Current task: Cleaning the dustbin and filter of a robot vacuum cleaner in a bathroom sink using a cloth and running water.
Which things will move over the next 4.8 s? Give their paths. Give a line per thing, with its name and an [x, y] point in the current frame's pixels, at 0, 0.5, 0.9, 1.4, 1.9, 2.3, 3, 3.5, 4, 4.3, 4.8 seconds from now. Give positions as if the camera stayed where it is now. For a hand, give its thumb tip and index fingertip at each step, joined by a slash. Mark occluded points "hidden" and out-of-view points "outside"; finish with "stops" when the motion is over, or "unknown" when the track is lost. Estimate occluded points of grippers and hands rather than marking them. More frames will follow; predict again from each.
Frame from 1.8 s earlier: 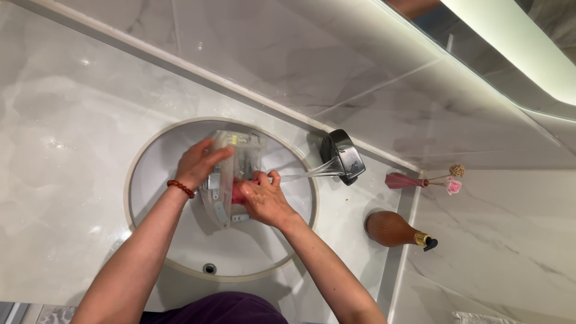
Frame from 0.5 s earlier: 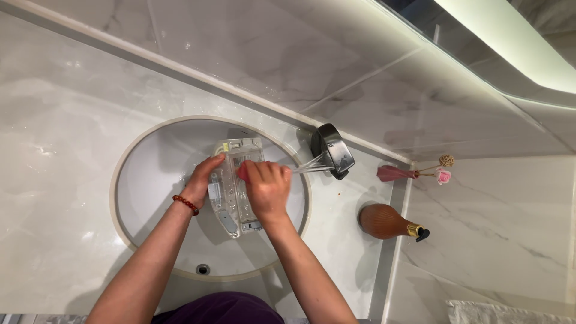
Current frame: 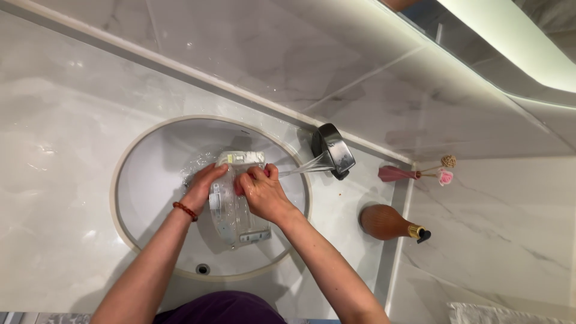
clear plastic vacuum dustbin: [240, 198] [238, 197] [235, 182] [278, 201] [254, 184] [242, 196] [248, 196] [243, 189] [240, 178] [237, 186] [233, 172]
pink cleaning cloth: [243, 183] [244, 180] [261, 201] [295, 208] [281, 187] [275, 190] [261, 156] [260, 163] [236, 191] [261, 150] [248, 198]
left hand: [224, 166]/[231, 165] [224, 168]/[226, 166] [218, 157]/[225, 156] [275, 165]/[275, 162] [225, 158]/[247, 183] [235, 179]/[236, 168] [242, 172]/[241, 161] [228, 157]/[237, 160] [218, 151]/[236, 157] [215, 156]/[232, 161] [207, 148]/[227, 155]
right hand: [251, 190]/[243, 187] [248, 190]/[241, 187] [262, 205]/[257, 203] [295, 192]/[296, 197] [273, 193]/[276, 184] [278, 206]/[275, 197] [261, 160]/[266, 145] [250, 171]/[260, 150] [225, 218]/[221, 205] [262, 154]/[263, 138] [239, 218]/[239, 204]

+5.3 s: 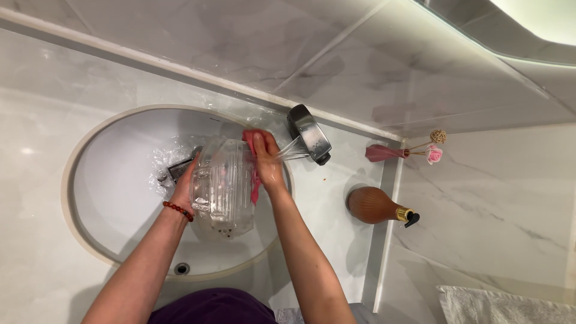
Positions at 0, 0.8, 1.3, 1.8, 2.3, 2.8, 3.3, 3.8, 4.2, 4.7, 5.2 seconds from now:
clear plastic vacuum dustbin: [223, 185] [220, 178] [219, 176] [224, 177] [212, 173] [229, 176] [237, 187] [226, 187] [219, 178] [223, 181] [228, 178]
pink cleaning cloth: [254, 160] [255, 172] [264, 182] [253, 178] [244, 200] [259, 180] [252, 173] [228, 171] [245, 195] [250, 190] [247, 186]
left hand: [200, 155]/[219, 158] [191, 144]/[217, 153] [186, 143]/[212, 146] [195, 144]/[220, 149] [178, 138]/[203, 141] [217, 142]/[221, 143] [232, 149]/[241, 161] [210, 150]/[224, 155] [194, 140]/[221, 147] [199, 145]/[232, 162] [202, 139]/[237, 154]
right hand: [257, 136]/[253, 130] [246, 167]/[253, 164] [268, 173]/[264, 170] [248, 173]/[251, 169] [235, 196]/[237, 191] [261, 163]/[264, 152] [241, 181]/[251, 167] [227, 177]/[225, 161] [238, 191]/[243, 169] [248, 175]/[250, 168] [244, 190]/[249, 178]

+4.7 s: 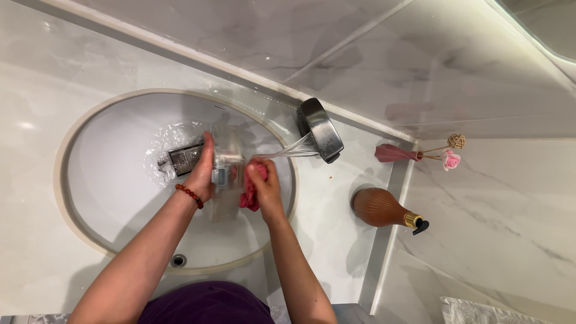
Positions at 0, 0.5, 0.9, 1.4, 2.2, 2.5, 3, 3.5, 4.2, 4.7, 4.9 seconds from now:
clear plastic vacuum dustbin: [227, 173] [232, 170] [244, 170] [233, 162] [208, 167] [231, 152] [235, 172] [241, 168] [245, 153] [240, 159] [225, 147]
pink cleaning cloth: [254, 184] [251, 179] [263, 170] [257, 171] [241, 187] [247, 198] [253, 195] [254, 187] [240, 193] [252, 186] [256, 182]
left hand: [204, 134]/[236, 154] [207, 129]/[242, 146] [219, 130]/[252, 149] [206, 124]/[240, 138] [206, 142]/[211, 143] [245, 164]/[230, 149] [222, 161]/[224, 162] [228, 170]/[231, 169] [215, 155]/[214, 147] [266, 175]/[245, 155] [258, 157]/[237, 146]
right hand: [252, 168]/[254, 160] [248, 183]/[254, 171] [263, 159]/[260, 149] [256, 162]/[254, 154] [235, 179]/[237, 164] [243, 174]/[247, 175] [246, 181]/[239, 165] [249, 180]/[240, 165] [238, 174]/[248, 153] [258, 173]/[257, 164] [253, 184]/[267, 157]

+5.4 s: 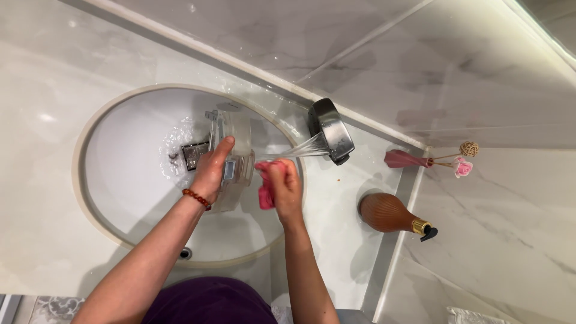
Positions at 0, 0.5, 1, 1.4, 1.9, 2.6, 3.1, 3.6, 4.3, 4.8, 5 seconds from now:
clear plastic vacuum dustbin: [230, 160] [223, 157] [211, 147] [211, 148] [212, 153] [207, 152] [208, 145] [224, 151] [237, 164] [231, 151] [235, 154]
pink cleaning cloth: [267, 183] [249, 166] [243, 166] [247, 164] [247, 166] [241, 158] [277, 189] [273, 179] [257, 161] [278, 188] [276, 180]
left hand: [227, 137]/[242, 151] [238, 141]/[228, 164] [232, 134]/[224, 151] [229, 139]/[221, 158] [225, 138]/[223, 161] [220, 139]/[209, 157] [206, 134]/[200, 150] [207, 138]/[232, 137] [221, 137]/[244, 143] [232, 131]/[225, 131] [217, 125]/[236, 127]
right hand: [274, 165]/[271, 166] [250, 170]/[249, 162] [242, 173]/[239, 160] [245, 150]/[251, 149] [245, 148]/[252, 146] [241, 155]/[246, 140] [289, 180]/[285, 176] [269, 170]/[270, 166] [256, 162]/[256, 149] [281, 179]/[273, 172] [288, 170]/[275, 149]

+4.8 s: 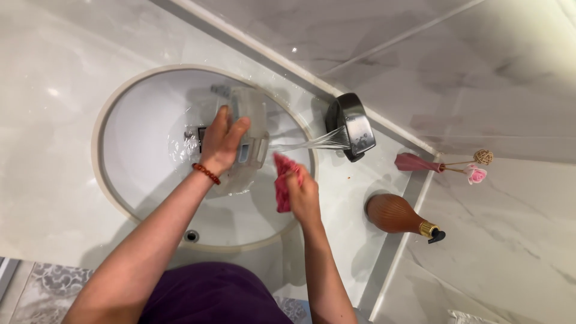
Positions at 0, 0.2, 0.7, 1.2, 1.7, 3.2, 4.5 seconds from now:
clear plastic vacuum dustbin: [243, 140] [246, 143] [251, 159] [258, 154] [255, 165] [267, 158] [249, 156]
pink cleaning cloth: [285, 181] [285, 173] [282, 156] [268, 159] [277, 154] [258, 139] [258, 139]
left hand: [246, 119]/[238, 119] [232, 111]/[249, 116] [247, 124]/[259, 132] [243, 122]/[266, 134] [256, 138]/[260, 141] [229, 138]/[243, 142] [231, 169]/[214, 143]
right hand: [289, 172]/[282, 164] [298, 164]/[286, 141] [273, 153]/[275, 133] [266, 171]/[264, 155] [270, 171]/[270, 151] [289, 163]/[277, 158] [273, 151]/[271, 138]

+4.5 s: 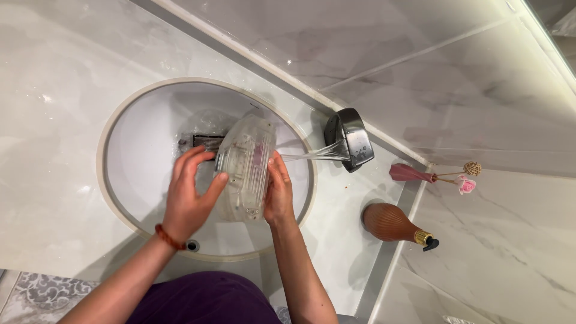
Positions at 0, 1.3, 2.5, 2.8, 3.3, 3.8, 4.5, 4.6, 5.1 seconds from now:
clear plastic vacuum dustbin: [246, 167] [250, 175] [269, 166] [255, 167] [225, 178] [243, 167] [237, 170] [236, 173] [233, 161]
left hand: [229, 181]/[212, 155] [226, 150]/[254, 154] [234, 146]/[270, 147] [226, 149]/[256, 146] [187, 142]/[234, 142] [206, 144]/[254, 152] [210, 147]/[234, 152] [204, 140]/[233, 152] [212, 151]/[219, 131]
right hand: [270, 163]/[268, 149] [244, 189]/[245, 172] [263, 186]/[260, 160] [254, 195]/[248, 172] [241, 176]/[242, 154] [249, 171]/[249, 157] [256, 175]/[265, 165] [255, 177]/[262, 173] [263, 187]/[269, 172]

